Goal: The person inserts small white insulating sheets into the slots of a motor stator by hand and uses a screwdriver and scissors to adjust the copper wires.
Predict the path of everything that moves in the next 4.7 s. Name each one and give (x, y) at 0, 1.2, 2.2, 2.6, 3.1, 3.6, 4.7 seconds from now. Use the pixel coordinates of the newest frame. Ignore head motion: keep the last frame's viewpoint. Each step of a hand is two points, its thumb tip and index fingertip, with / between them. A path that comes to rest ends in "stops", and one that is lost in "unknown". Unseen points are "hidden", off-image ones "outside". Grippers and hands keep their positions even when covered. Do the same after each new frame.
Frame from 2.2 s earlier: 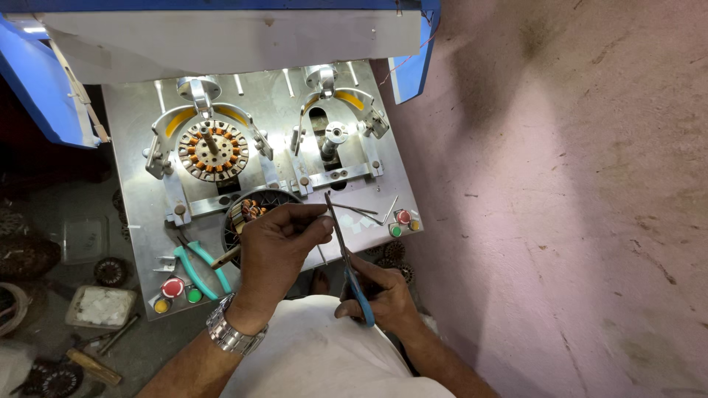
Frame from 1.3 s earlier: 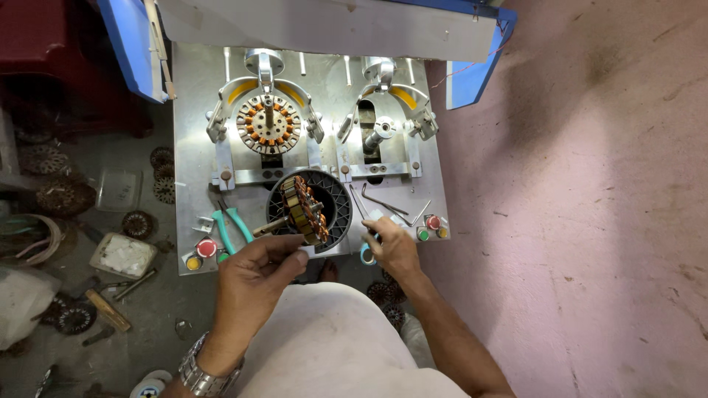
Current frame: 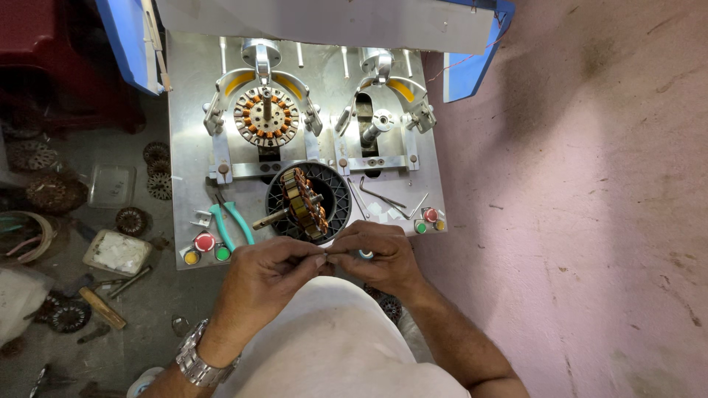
small white insulating sheet: (325, 253) (319, 252) (318, 217) (318, 217) (314, 216) (311, 215) (306, 220)
left hand: (317, 262)/(318, 254) (312, 263)/(312, 254) (301, 229)/(295, 202) (297, 227)/(295, 203) (296, 228)/(296, 207) (295, 228)/(296, 206) (288, 228)/(283, 214)
right hand: (335, 259)/(333, 248) (328, 261)/(324, 249) (326, 224)/(328, 213) (322, 224)/(329, 217) (322, 226)/(321, 217) (316, 227)/(320, 217) (314, 227)/(310, 216)

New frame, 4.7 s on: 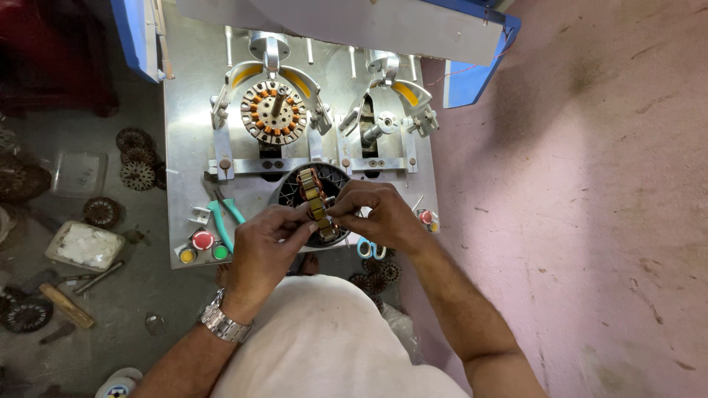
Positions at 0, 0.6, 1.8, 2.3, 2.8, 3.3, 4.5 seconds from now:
green-handled screwdriver: hidden hidden hidden hidden (430, 217) (387, 243) (393, 233)
copper-wound motor stator with shaft: (316, 205) (311, 206) (329, 208) (335, 208) stops
left hand: (311, 225)/(306, 211) (305, 229)/(302, 213) (307, 228)/(303, 177) (349, 249)/(330, 163) (345, 250)/(333, 175) (331, 226)/(333, 175) (328, 227)/(336, 185)
right hand: (335, 225)/(332, 214) (330, 221)/(327, 212) (368, 223)/(369, 217) (357, 231)/(361, 221) (410, 219)/(419, 208) (356, 233)/(378, 224) (357, 227)/(378, 222)

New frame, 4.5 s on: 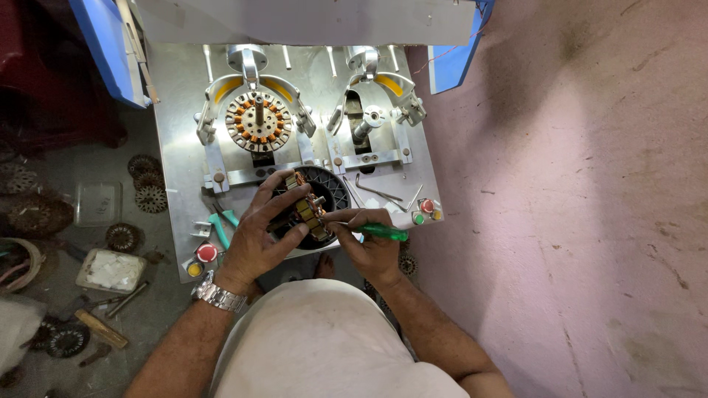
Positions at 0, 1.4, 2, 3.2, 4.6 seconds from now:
green-handled screwdriver: (372, 229) (360, 214) (343, 188) hidden hidden
copper-wound motor stator with shaft: (309, 208) (298, 204) (294, 207) (322, 189) (322, 189)
left hand: (304, 230)/(306, 187) (316, 242)/(295, 224) (316, 243)/(292, 222) (307, 247)/(292, 212) (291, 236)/(278, 216)
right hand: (336, 226)/(355, 219) (327, 215)/(343, 204) (320, 206)/(333, 183) (347, 224)/(351, 212) (395, 235)/(390, 231)

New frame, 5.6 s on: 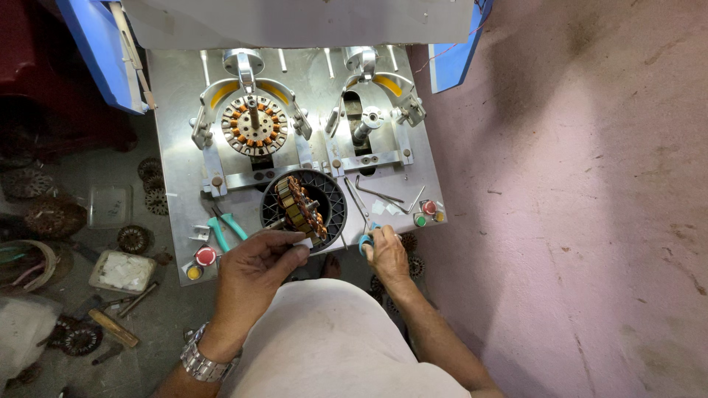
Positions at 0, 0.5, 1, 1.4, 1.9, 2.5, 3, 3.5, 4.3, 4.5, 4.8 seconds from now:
blue-handled scissors: (366, 223) (376, 224) (361, 257) (361, 253) (369, 242) (360, 225) (357, 231) stops
small white insulating sheet: (303, 243) (317, 222) (345, 201) (346, 198) (343, 202) (309, 233) (325, 258) (316, 260) (312, 260) (314, 269) (314, 266)
left hand: (301, 253)/(301, 239) (313, 229)/(312, 213) (342, 210)/(342, 197) (343, 205)/(343, 193) (342, 210)/(342, 199) (304, 240)/(303, 228) (317, 266)/(317, 258) (309, 270)/(308, 261) (310, 276)/(306, 269) stops
right hand: (364, 244)/(371, 233) (368, 246)/(376, 223) (357, 301)/(358, 242) (356, 298)/(357, 241) (360, 282)/(367, 233) (357, 246)/(355, 218) (334, 263)/(332, 253) (326, 268)/(322, 254) (320, 273)/(313, 254) (322, 275)/(322, 263) (321, 278)/(320, 267)

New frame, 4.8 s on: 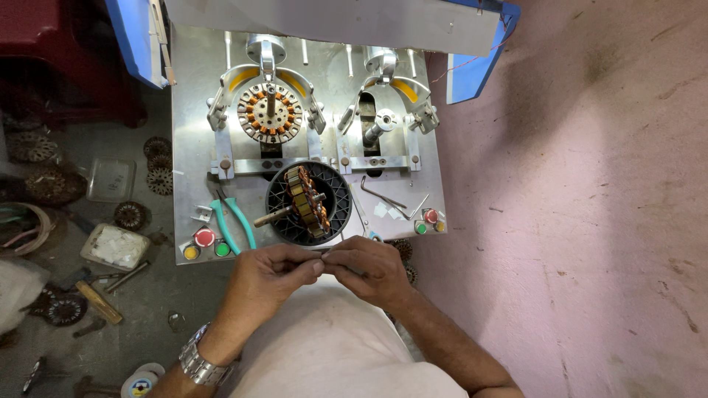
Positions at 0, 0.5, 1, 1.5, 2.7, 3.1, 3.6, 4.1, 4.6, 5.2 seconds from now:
copper-wound motor stator with shaft: (306, 201) (306, 201) (305, 202) (305, 204) (299, 204) (294, 204) (293, 207) (287, 208) (289, 210) (289, 214)
small white insulating sheet: (323, 255) (326, 254) (321, 215) (320, 214) (314, 215) (310, 216) (305, 216) (305, 216) (307, 220) hidden
left hand: (316, 267)/(318, 256) (320, 263)/(319, 252) (301, 230)/(296, 215) (300, 223)/(295, 211) (298, 228)/(296, 218) (294, 229)/(293, 218) (294, 231)/(292, 224) (288, 230)/(284, 220) (289, 233)/(284, 218) (287, 238)/(286, 228)
right hand: (329, 268)/(329, 257) (331, 262)/(331, 251) (328, 224)/(328, 210) (326, 221)/(331, 213) (319, 225)/(322, 214) (313, 226)/(317, 216) (317, 224)/(314, 215) (317, 219)/(313, 209) (315, 222)/(313, 213) (310, 226)/(310, 217)

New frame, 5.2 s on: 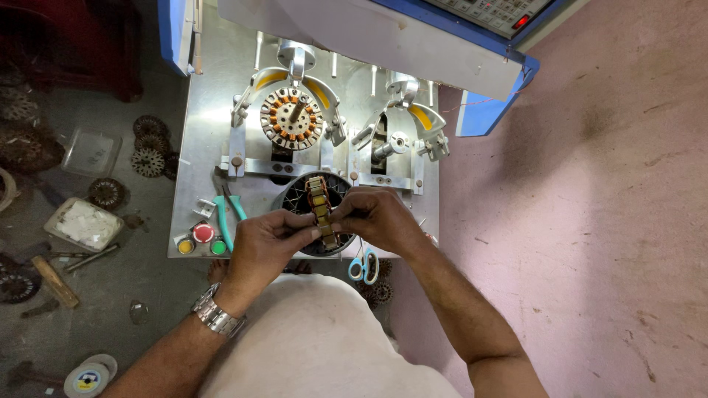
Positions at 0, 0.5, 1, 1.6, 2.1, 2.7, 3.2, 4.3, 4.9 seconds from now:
green-handled screwdriver: hidden hidden hidden hidden (386, 225) (407, 245) (376, 260) (392, 250) (385, 254)
copper-wound motor stator with shaft: (322, 211) (323, 211) (327, 211) (348, 210) (353, 211) (355, 209) (343, 208) stops
left hand: (312, 234)/(311, 224) (306, 219)/(307, 213) (326, 240)/(301, 178) (349, 253)/(352, 181) (350, 255)/(361, 184) (353, 244)/(357, 187) (336, 232)/(346, 188) (332, 232)/(340, 192) (332, 231)/(340, 193)
right hand: (336, 226)/(337, 218) (336, 222)/(342, 213) (374, 221)/(377, 219) (345, 236)/(354, 231) (372, 237)/(378, 226) (378, 239)/(385, 230) (354, 241)/(372, 244) (361, 238)/(387, 236) (354, 234)/(373, 234)

